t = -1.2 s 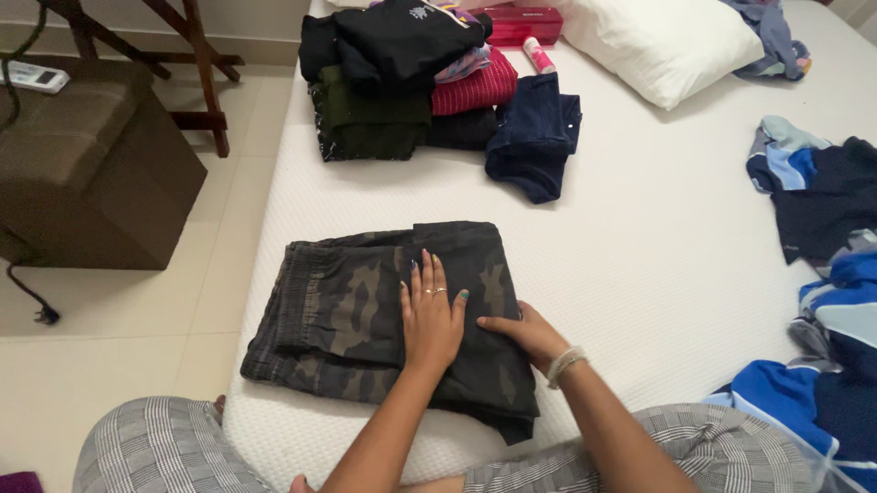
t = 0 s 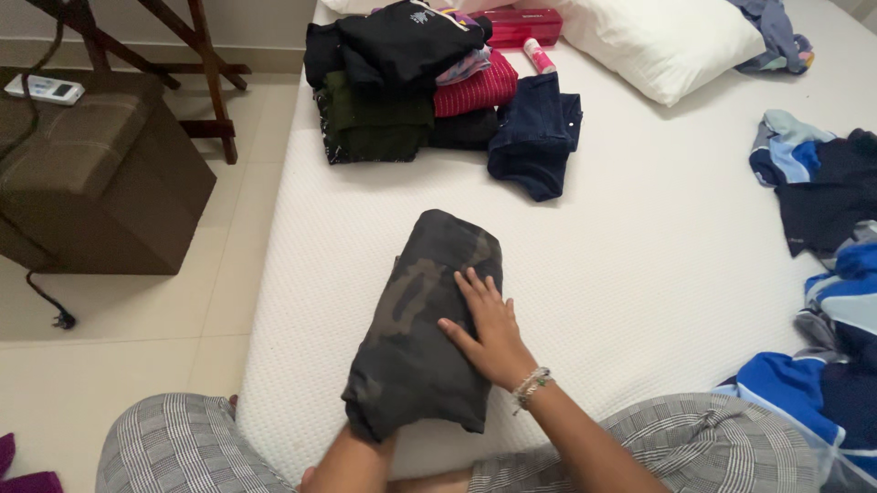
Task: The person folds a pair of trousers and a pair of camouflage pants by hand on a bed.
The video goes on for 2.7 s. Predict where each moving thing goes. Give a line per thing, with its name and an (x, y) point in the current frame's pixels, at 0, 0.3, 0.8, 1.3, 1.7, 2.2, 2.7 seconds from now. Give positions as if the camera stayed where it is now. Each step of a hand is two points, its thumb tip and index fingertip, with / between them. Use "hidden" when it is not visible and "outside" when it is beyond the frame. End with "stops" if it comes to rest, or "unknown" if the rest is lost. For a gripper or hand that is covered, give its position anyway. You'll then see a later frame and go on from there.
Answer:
camouflage pants: (428, 326) (426, 329) (435, 323) (445, 301) (458, 291) (553, 279) (609, 44)
left hand: (410, 313)/(445, 317) (372, 271)/(398, 291) (405, 281)/(365, 301) (393, 278)/(424, 293) (412, 282)/(429, 291) (443, 270)/(430, 260) (421, 242)/(448, 205)
right hand: (442, 326)/(460, 276) (438, 332)/(458, 280) (479, 313)/(499, 322) (542, 274)/(479, 285) (492, 310)/(498, 298) (580, 278)/(562, 277) (623, 59)/(614, 55)

